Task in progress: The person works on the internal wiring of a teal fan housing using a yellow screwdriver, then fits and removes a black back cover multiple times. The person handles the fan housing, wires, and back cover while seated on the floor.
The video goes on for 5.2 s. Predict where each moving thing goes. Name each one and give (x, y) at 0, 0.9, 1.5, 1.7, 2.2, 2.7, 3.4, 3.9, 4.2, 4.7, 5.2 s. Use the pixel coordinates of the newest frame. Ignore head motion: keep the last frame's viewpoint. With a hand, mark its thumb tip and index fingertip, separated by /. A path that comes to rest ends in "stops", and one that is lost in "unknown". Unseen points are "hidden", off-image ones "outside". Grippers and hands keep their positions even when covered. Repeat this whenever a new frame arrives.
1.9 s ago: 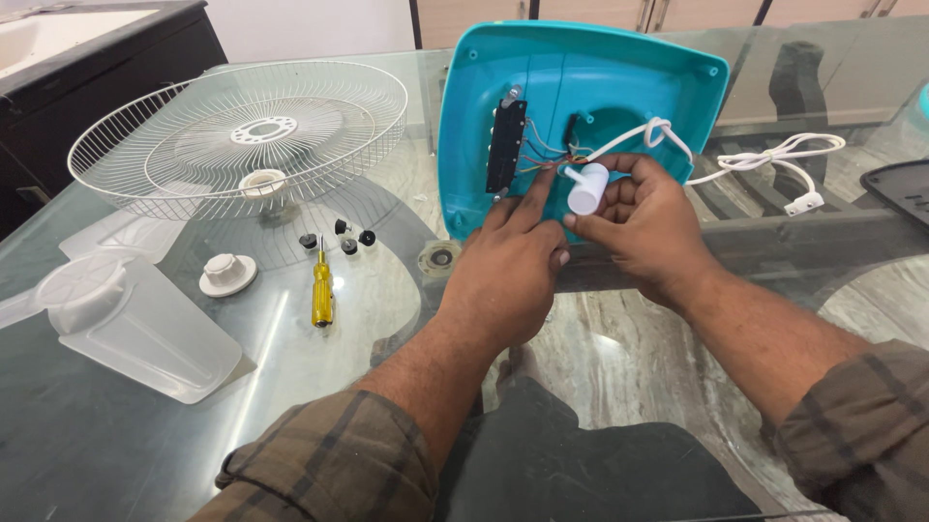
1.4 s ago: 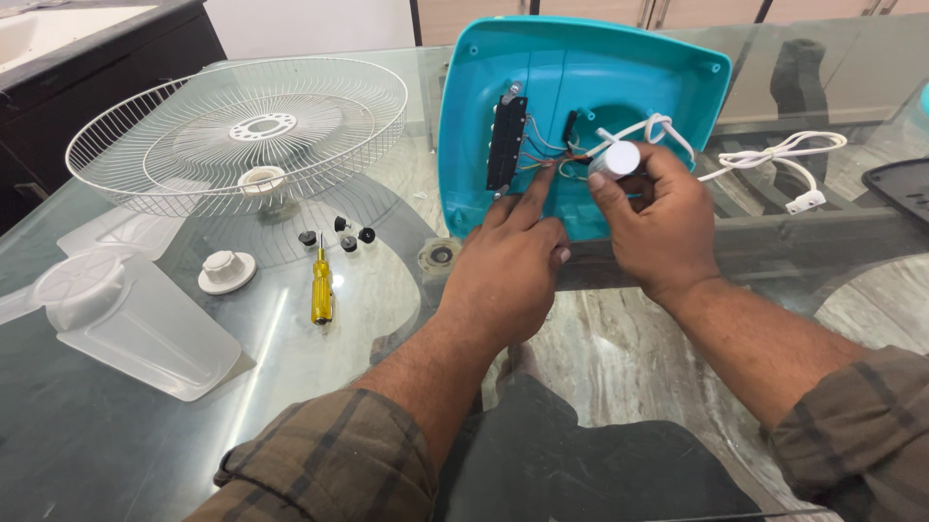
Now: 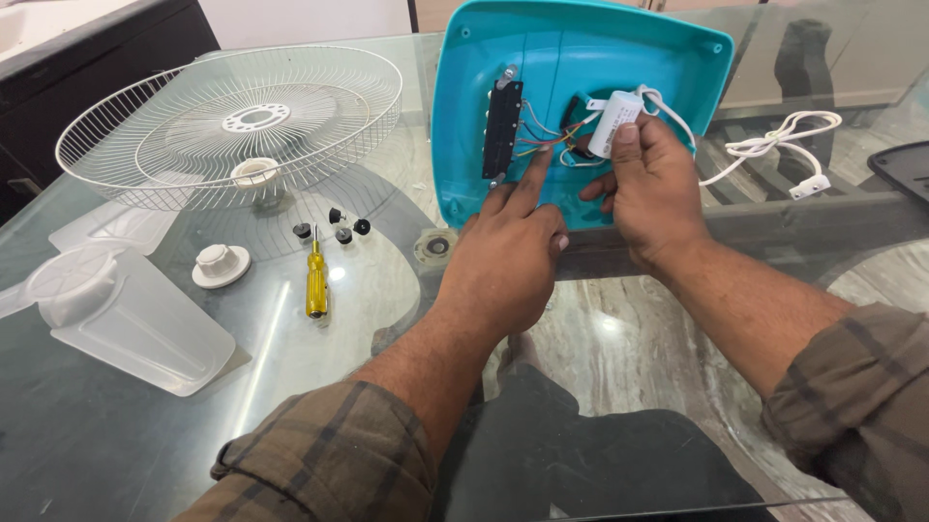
white cylindrical capacitor: (614, 125) (610, 126) (597, 162) (583, 168) (557, 208) (555, 217) (553, 218) (555, 215) (549, 220) (573, 212) (581, 202)
left hand: (559, 243)/(550, 243) (563, 240)/(554, 236) (539, 213)/(523, 213) (544, 221)/(527, 219) (528, 212)/(522, 209) (529, 207)/(507, 199) (524, 210)/(504, 176) (531, 204)/(523, 188) (528, 201)/(520, 192) (545, 209)/(536, 207) (544, 209)/(542, 207)
right hand: (623, 123)/(598, 128) (614, 125)/(598, 127) (586, 174)/(595, 145) (571, 191)/(579, 158) (551, 229)/(557, 190) (552, 238)/(553, 199) (555, 240)/(551, 202) (551, 236)/(547, 200) (543, 247)/(545, 201) (548, 227)/(562, 196) (549, 213)/(560, 189)

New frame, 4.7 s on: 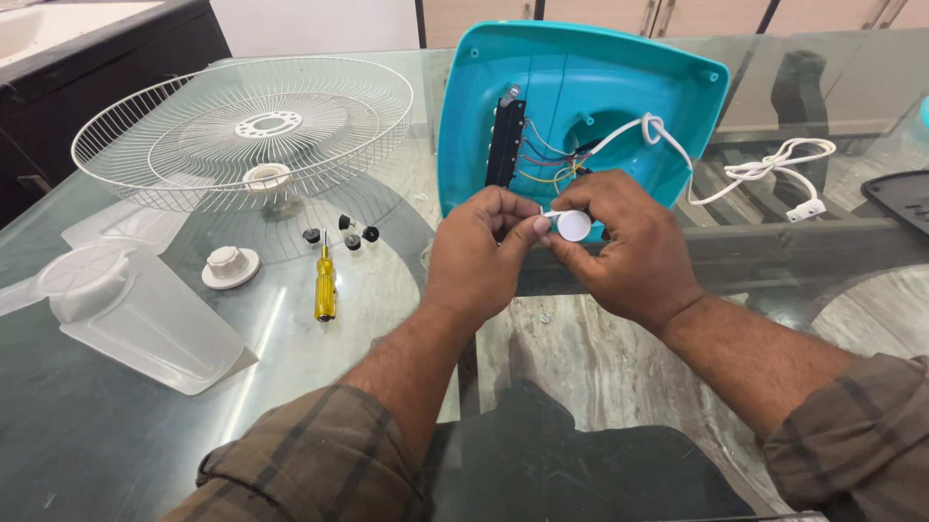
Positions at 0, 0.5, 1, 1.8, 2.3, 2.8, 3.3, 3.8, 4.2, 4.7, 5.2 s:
white cylindrical capacitor: (573, 225) (581, 215) (615, 180) (607, 153) (607, 152) (611, 150) (611, 146) (603, 147) stops
yellow screwdriver: (325, 283) (325, 283) (325, 283) (325, 283) (325, 283) (325, 283) (325, 283) (325, 283) (395, 271) (487, 256) (584, 240)
left hand: (546, 221)/(537, 219) (545, 221)/(543, 219) (555, 209)/(547, 213) (549, 212)/(536, 228) (550, 216)/(538, 230) (548, 217)/(536, 229) (573, 240)/(554, 246) (525, 213)/(514, 212) (389, 244)/(367, 228) (352, 274)/(349, 238) (583, 207)/(575, 186)
right hand: (548, 239)/(562, 209) (550, 225)/(561, 202) (602, 171)/(609, 164) (593, 136)/(595, 128) (593, 131)/(630, 107) (595, 130)/(596, 155) (600, 125)/(592, 155) (594, 131)/(586, 166) (592, 128)/(584, 169) (589, 133)/(588, 165) (594, 132)/(596, 144)

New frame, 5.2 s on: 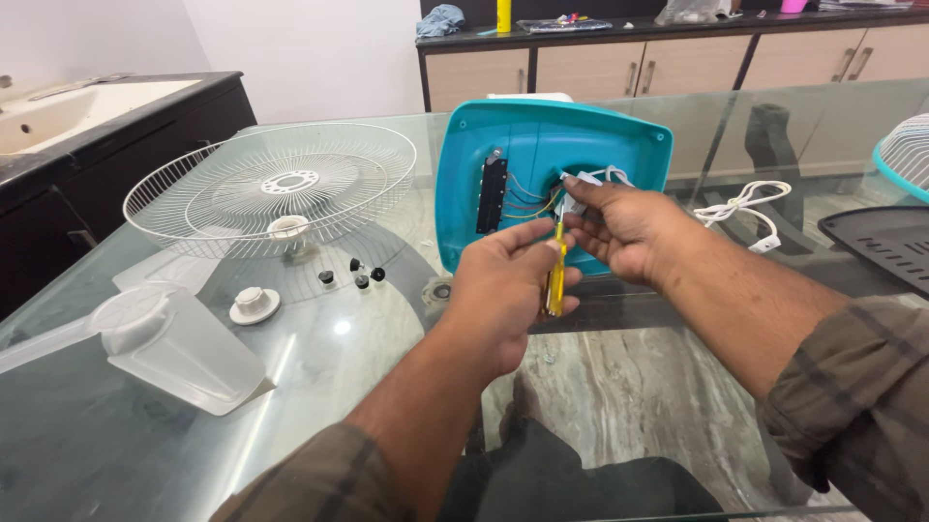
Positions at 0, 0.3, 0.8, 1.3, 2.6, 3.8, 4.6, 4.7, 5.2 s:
yellow screwdriver: (556, 268) (557, 244) (542, 240) (546, 240) (580, 240) (598, 248) (589, 235) (588, 227) (594, 238)
left hand: (559, 242)/(554, 225) (557, 217)/(561, 205) (545, 211)/(549, 203) (549, 211)/(552, 203) (585, 205)/(547, 197) (599, 204)/(567, 194) (591, 184)/(589, 201) (568, 191)/(585, 208) (595, 188)/(595, 210)
right hand: (571, 180)/(574, 189) (574, 183)/(577, 188) (575, 182)/(572, 190) (579, 188)/(575, 190) (580, 191)/(577, 184) (614, 212)/(601, 228) (606, 230)/(592, 242) (608, 230)/(589, 239) (609, 212)/(580, 236)

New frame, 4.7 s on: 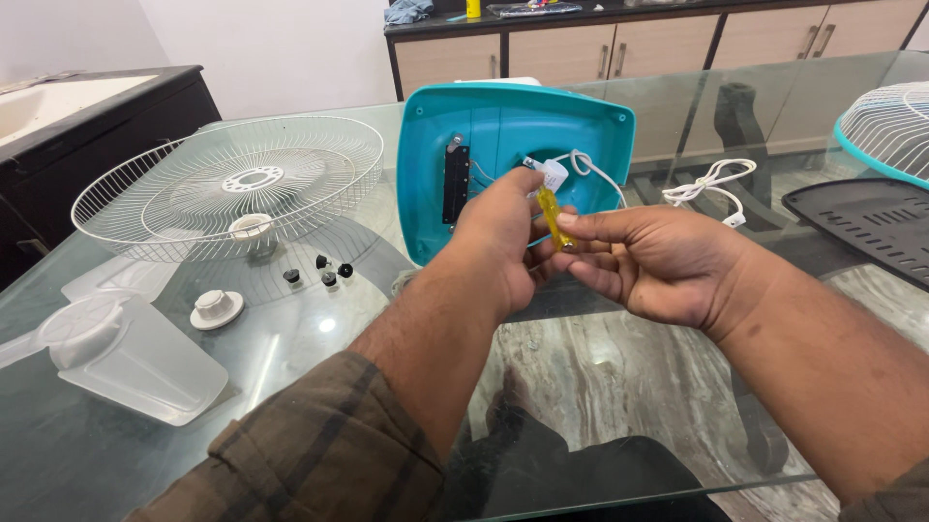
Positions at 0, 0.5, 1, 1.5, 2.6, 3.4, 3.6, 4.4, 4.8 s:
yellow screwdriver: (552, 215) (557, 226) (545, 211) (533, 236) (559, 213) (488, 202) (396, 209) (387, 218) (378, 219)
left hand: (532, 178)/(550, 195) (558, 175)/(559, 197) (541, 176)/(559, 189) (562, 171)/(566, 191) (540, 178)/(547, 193) (484, 198)/(512, 213) (442, 209)/(398, 206) (412, 229)/(401, 212) (414, 220)/(367, 202)
right hand: (572, 217)/(555, 227) (572, 198)/(545, 225) (568, 206)/(534, 221) (541, 214)/(525, 229) (555, 183)/(529, 208) (555, 227)/(569, 237) (533, 219)/(564, 214) (543, 194)/(572, 177) (534, 212)/(559, 190)

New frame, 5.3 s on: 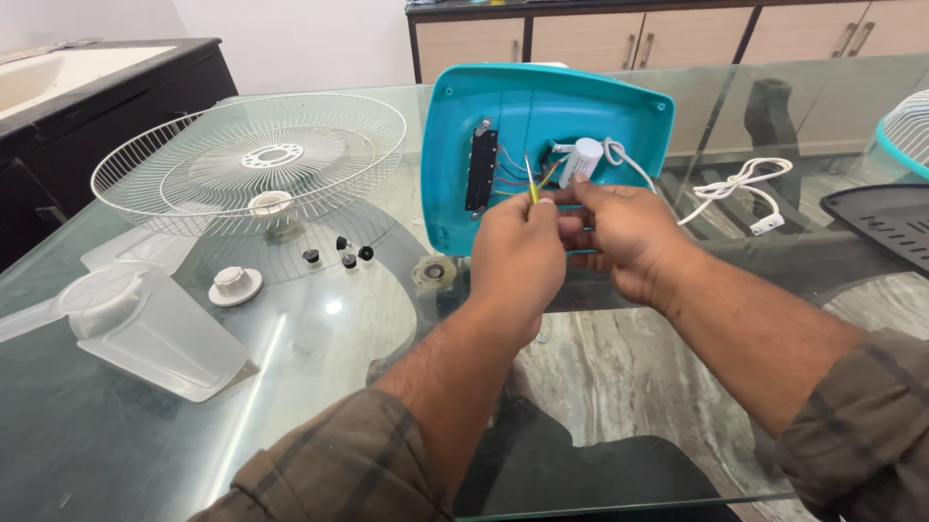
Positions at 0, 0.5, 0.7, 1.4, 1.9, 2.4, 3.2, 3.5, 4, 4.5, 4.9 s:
yellow screwdriver: (534, 194) (579, 232) (584, 237) (581, 237) (583, 227) (564, 226) (573, 220) (579, 223) (584, 219) (584, 219) (572, 218)
left hand: (548, 201)/(571, 203) (583, 195)/(578, 199) (587, 194)/(576, 200) (593, 194)/(571, 204) (583, 166)/(586, 199) (566, 167)/(568, 186) (557, 214)/(568, 227) (560, 217)/(577, 223) (566, 213)/(582, 220) (566, 215)/(583, 228) (552, 225)/(583, 270)
right hand: (580, 181)/(552, 203) (611, 195)/(565, 198) (595, 218)/(561, 193) (592, 217)/(570, 216) (591, 199)/(573, 213) (572, 199)/(551, 210) (577, 210)/(555, 225) (573, 207)/(572, 232) (573, 209)/(573, 228) (573, 205)/(574, 228) (569, 195)/(560, 221)

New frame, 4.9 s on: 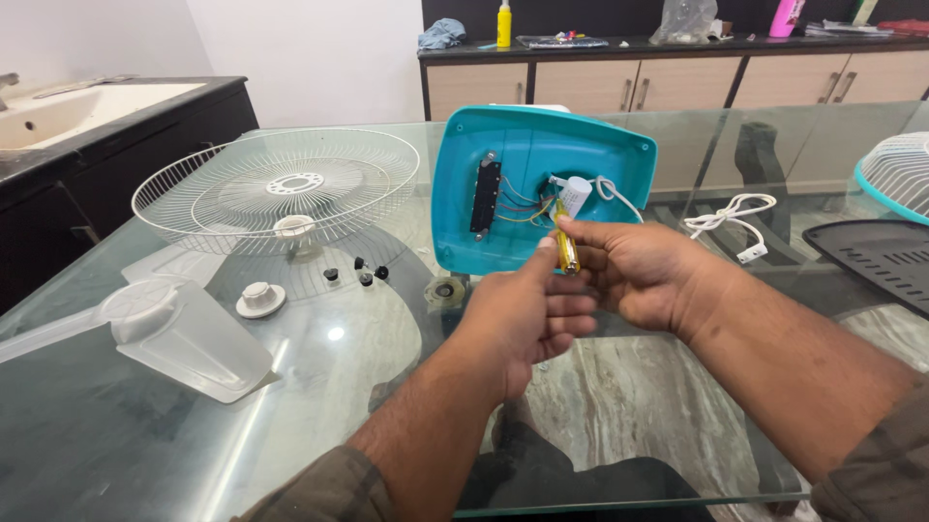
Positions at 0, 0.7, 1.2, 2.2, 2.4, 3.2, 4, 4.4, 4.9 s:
yellow screwdriver: (565, 239) (565, 227) (561, 221) (559, 228) (559, 227) (562, 227) (554, 213) (553, 212) (544, 216)
left hand: (546, 245)/(574, 286) (569, 241)/(578, 247) (581, 236)/(586, 254) (554, 223)/(571, 239) (566, 219)/(578, 241) (552, 216)/(573, 227) (571, 220)/(568, 237) (571, 230)/(545, 239) (542, 212)/(556, 225)
right hand: (562, 219)/(554, 242) (575, 209)/(556, 235) (559, 197)/(552, 233) (563, 201)/(551, 224) (565, 199)/(557, 218) (562, 197)/(548, 211) (612, 251)/(618, 236) (613, 257)/(622, 243) (606, 259)/(617, 246)

